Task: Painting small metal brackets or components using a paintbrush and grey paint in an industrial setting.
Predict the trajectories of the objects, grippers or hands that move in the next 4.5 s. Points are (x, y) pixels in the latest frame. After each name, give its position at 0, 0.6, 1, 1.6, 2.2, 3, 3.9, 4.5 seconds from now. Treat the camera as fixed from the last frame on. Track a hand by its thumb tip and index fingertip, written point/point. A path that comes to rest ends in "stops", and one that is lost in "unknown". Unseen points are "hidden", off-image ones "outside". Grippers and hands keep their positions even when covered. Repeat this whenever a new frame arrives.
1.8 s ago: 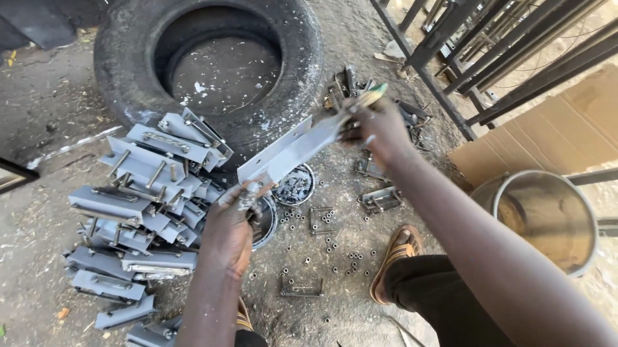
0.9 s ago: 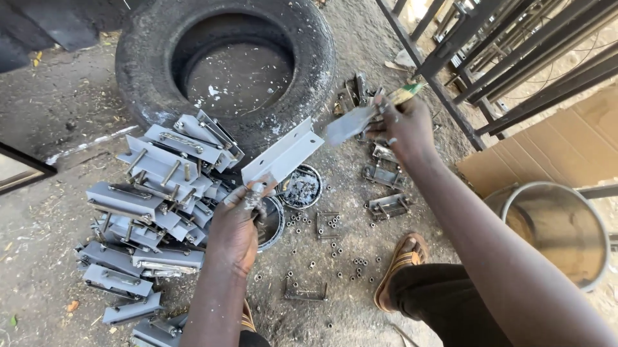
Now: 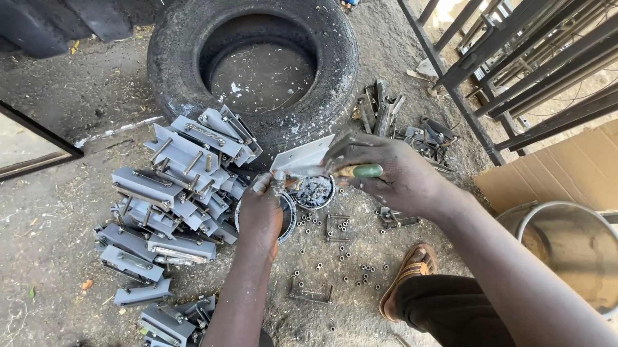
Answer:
paintbrush with green-tipped handle: (336, 171) (369, 123) (365, 121) (405, 98) (384, 103) (388, 106) (354, 155) (354, 180)
grey angle bracket with two holes: (303, 159) (295, 146) (294, 143) (292, 140) (281, 127) (280, 118) (296, 178) (326, 210)
left hand: (278, 178)/(291, 179) (269, 175)/(280, 174) (268, 175)/(277, 176) (271, 185)/(279, 183) (258, 176)/(263, 181) (276, 186)/(277, 169) (277, 197)/(270, 189) (310, 207)/(309, 200)
right hand: (336, 177)/(324, 173) (378, 120)/(371, 115) (377, 114)/(367, 111) (416, 95)/(409, 91) (401, 103)/(394, 91) (410, 103)/(405, 106) (351, 165)/(345, 148) (333, 194)/(332, 191)

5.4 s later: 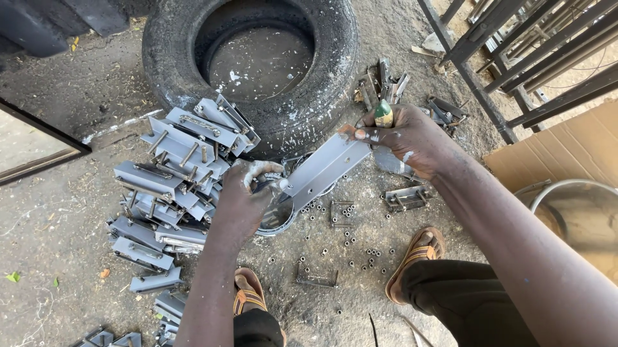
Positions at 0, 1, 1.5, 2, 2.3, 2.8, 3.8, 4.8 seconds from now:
paintbrush with green-tipped handle: (388, 140) (344, 173) (362, 196) (341, 284) (342, 277) (388, 180) (407, 183) (360, 221)
grey angle bracket with two holes: (326, 169) (319, 204) (269, 195) (256, 186) (251, 188) (275, 183) (295, 226) (288, 223)
metal strip with two long bolts: (317, 280) (317, 280) (317, 280) (305, 278) (307, 271) (340, 166) (356, 162) hidden
left hand: (278, 186)/(274, 174) (308, 194)/(307, 181) (236, 186)/(238, 187) (212, 178)/(218, 170) (209, 182)/(215, 167) (223, 174)/(227, 161) (253, 187)/(262, 173) (257, 221)/(266, 203)
right hand: (354, 131)/(356, 128) (329, 183)/(322, 178) (348, 202)/(348, 192) (321, 287)/(314, 278) (321, 276)/(310, 270) (360, 180)/(352, 165) (366, 172)/(365, 183) (336, 207)/(339, 212)

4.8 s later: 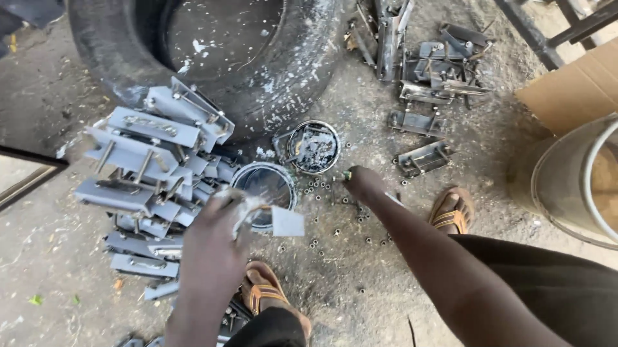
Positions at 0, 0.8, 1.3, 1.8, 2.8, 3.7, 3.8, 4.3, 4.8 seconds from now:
paintbrush with green-tipped handle: (375, 191) (362, 171) (437, 160) (383, 163) (376, 167) (339, 167) (345, 159) (328, 191) (329, 182)
grey angle bracket with two holes: (282, 221) (271, 193) (274, 170) (283, 180) (270, 185) (263, 177) (276, 172) (275, 181) (290, 198)
metal strip with two long bolts: (352, 188) (350, 149) (367, 93) (312, 169) (305, 173) (292, 162) (295, 161) (289, 189) (301, 198)
left hand: (243, 226)/(250, 202) (214, 209)/(202, 176) (201, 182)/(190, 156) (207, 185)/(190, 147) (191, 173)/(190, 161) (212, 176)/(214, 163) (210, 176)/(213, 164) (232, 181)/(235, 169) (244, 187)/(248, 175)
right hand: (345, 179)/(349, 183) (342, 157)/(343, 155) (380, 138)/(375, 130) (331, 183)/(319, 148) (330, 181)/(308, 167) (310, 188)/(293, 176) (311, 175)/(295, 150) (302, 202)/(294, 178) (303, 208)/(303, 190)

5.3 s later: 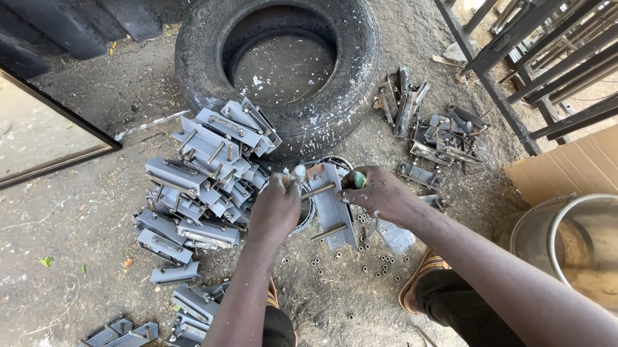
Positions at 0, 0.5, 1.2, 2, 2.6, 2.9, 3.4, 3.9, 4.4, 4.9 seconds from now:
paintbrush with green-tipped handle: (379, 210) (381, 211) (386, 183) (370, 135) (375, 149) (347, 170) (347, 172) (348, 184) (362, 171) (349, 176)
grey angle bracket with two holes: (330, 206) (332, 188) (302, 166) (311, 189) (311, 187) (308, 195) (316, 193) (313, 194) (321, 189) (318, 192)
metal strip with two long bolts: (332, 208) (332, 195) (296, 175) (302, 180) (307, 181) (306, 185) (311, 189) stops
left hand: (300, 187)/(299, 195) (311, 192)/(318, 216) (267, 169)/(277, 185) (266, 169)/(287, 180) (302, 183)/(275, 196) (304, 184)/(276, 206) (298, 183)/(282, 214) (297, 184)/(278, 219) (307, 182)/(285, 218) (305, 180)/(285, 217)
right hand: (343, 198)/(343, 194) (346, 194)/(350, 186) (363, 153)/(362, 149) (396, 108)/(379, 120) (385, 150)/(382, 148) (363, 174)/(359, 165) (359, 179)/(360, 171) (366, 184)/(363, 180) (364, 179)/(361, 174) (361, 179)/(363, 174)

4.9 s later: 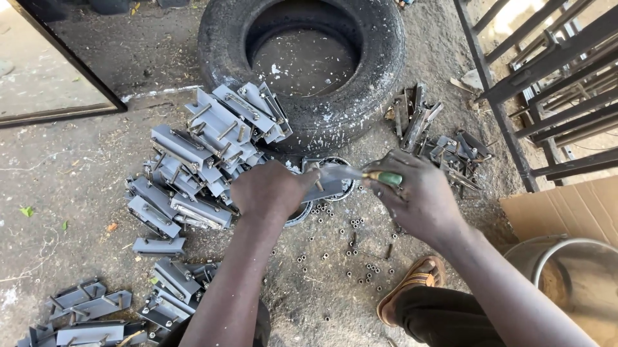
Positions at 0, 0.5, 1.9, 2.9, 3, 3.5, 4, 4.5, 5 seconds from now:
paintbrush with green-tipped handle: (359, 174) (379, 156) (413, 164) (412, 152) (407, 150) (405, 160) (411, 148) (390, 174) hidden
grey angle bracket with two holes: (323, 185) (324, 170) (338, 193) (340, 189) (335, 184) (320, 153) (314, 152) (303, 150) (265, 150)
metal strip with two long bolts: (318, 182) (320, 167) (318, 187) (327, 188) (323, 185) (303, 164) (297, 163) (286, 161) (253, 152)
left hand: (313, 172)/(286, 205) (315, 173)/(284, 181) (309, 194)/(304, 163) (327, 215)/(310, 165) (318, 216)/(300, 160) (314, 189)/(290, 140) (303, 189)/(270, 138) (300, 186)/(265, 137) (269, 169)/(231, 132)
right hand: (371, 179)/(373, 175) (395, 162)/(391, 154) (442, 135)/(436, 143) (429, 143)/(417, 172) (423, 142)/(417, 171) (419, 141)/(411, 159) (430, 141)/(420, 155) (399, 165)/(391, 177) (295, 186)/(296, 188)

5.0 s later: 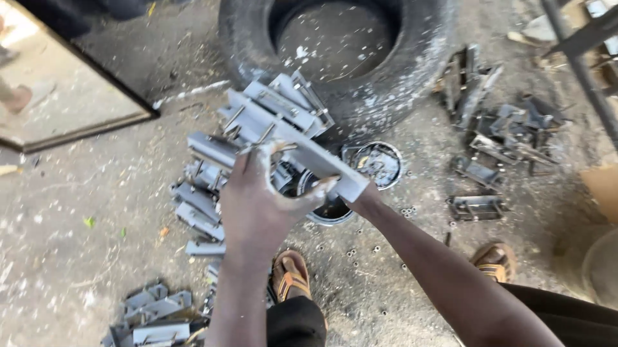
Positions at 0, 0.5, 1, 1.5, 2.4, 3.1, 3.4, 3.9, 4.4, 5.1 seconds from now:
paintbrush with green-tipped handle: hidden hidden hidden hidden (449, 152) (487, 117) (518, 144) (575, 110) (542, 93) (434, 206)
grey angle bracket with two holes: (321, 160) (296, 156) (319, 161) (313, 157) (346, 136) (362, 158) (394, 185) (462, 255) (483, 267) (371, 188)
metal strip with two long bolts: (307, 164) (286, 161) (307, 163) (301, 160) (334, 157) (346, 174) (375, 196) (439, 253) (455, 263) (356, 190)
left hand: (327, 182)/(280, 144) (314, 180)/(266, 145) (333, 183)/(277, 152) (333, 182)/(282, 148) (349, 196)/(299, 137) (352, 210)/(305, 150) (375, 229)/(344, 167) (429, 298)/(419, 220) (465, 296)/(430, 214) (335, 188)/(333, 209)
right hand: (341, 182)/(342, 184) (327, 192)/(327, 192) (333, 190)/(334, 188) (361, 164)/(353, 170) (499, 135)/(492, 137) (536, 107)/(526, 111) (563, 124)/(542, 143) outside/(580, 108) (578, 87)/(548, 92) (426, 208)/(427, 204)

